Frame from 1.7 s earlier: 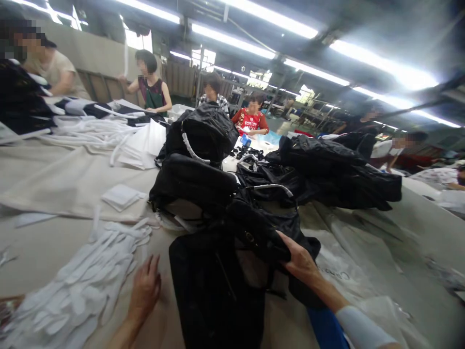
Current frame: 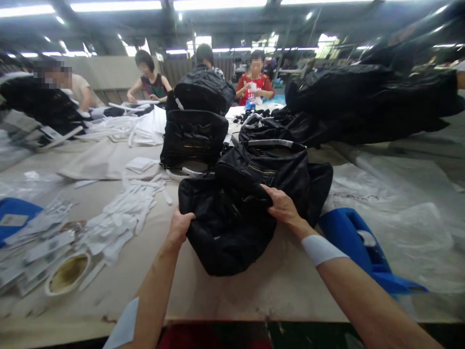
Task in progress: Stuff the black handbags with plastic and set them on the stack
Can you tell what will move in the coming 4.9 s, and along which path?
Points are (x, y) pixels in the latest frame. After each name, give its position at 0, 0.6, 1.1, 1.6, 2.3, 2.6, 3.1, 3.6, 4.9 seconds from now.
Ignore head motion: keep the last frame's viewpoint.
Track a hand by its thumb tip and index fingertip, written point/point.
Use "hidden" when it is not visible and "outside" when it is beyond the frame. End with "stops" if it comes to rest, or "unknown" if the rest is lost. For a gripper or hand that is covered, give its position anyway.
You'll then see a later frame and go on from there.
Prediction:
black handbag with gold zipper: hidden outside (124, 347) outside outside hidden (191, 276) (198, 271) (188, 273)
black handbag with white-wrapped handle: (263, 174) (258, 203) (265, 202) (270, 199) stops
right hand: (271, 203)/(262, 185) (276, 218)/(270, 197) (278, 224)/(272, 204) (215, 317)/(206, 309) unknown

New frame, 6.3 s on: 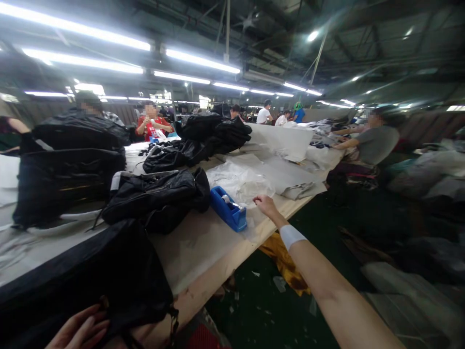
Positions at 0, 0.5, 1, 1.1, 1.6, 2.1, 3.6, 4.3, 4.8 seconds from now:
small white wrapping paper: hidden hidden (245, 200) (222, 226) (102, 348) hidden (111, 319) (115, 315) (114, 309)
right hand: (257, 201)/(252, 203) (242, 205)/(244, 203) (243, 196)/(243, 192) (215, 225)/(215, 215) outside/(106, 329) (104, 304)/(109, 297) stops

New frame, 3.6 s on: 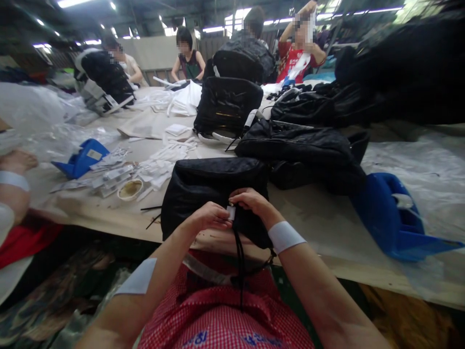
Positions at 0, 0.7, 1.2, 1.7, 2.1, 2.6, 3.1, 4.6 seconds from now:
left hand: (229, 204)/(227, 214) (237, 215)/(233, 216) (231, 213)/(232, 214) (232, 214)/(233, 214) (231, 216)/(233, 216) (230, 213)/(234, 215) (228, 211)/(233, 211) (233, 208)/(232, 210)

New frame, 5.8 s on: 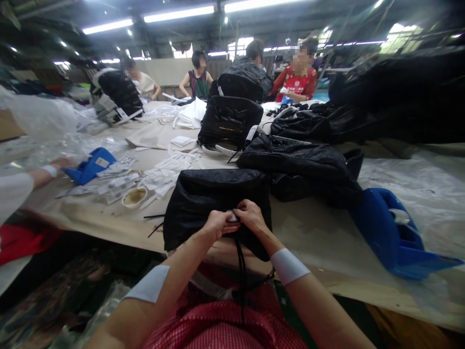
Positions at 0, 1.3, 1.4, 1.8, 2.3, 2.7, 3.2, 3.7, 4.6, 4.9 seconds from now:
small white wrapping paper: (232, 216) hidden hidden (226, 212) (226, 210) (226, 210) (226, 208) (228, 211) (229, 211) hidden
left hand: (233, 215)/(234, 216) (227, 211)/(225, 209) (228, 211)/(224, 209) (230, 213)/(227, 214) stops
right hand: (234, 211)/(236, 210) (228, 212)/(223, 211) (228, 212)/(226, 212) (229, 210)/(228, 210) (234, 204)/(227, 203) (231, 207)/(229, 208) (232, 207)/(227, 205) (233, 208)/(232, 211) stops

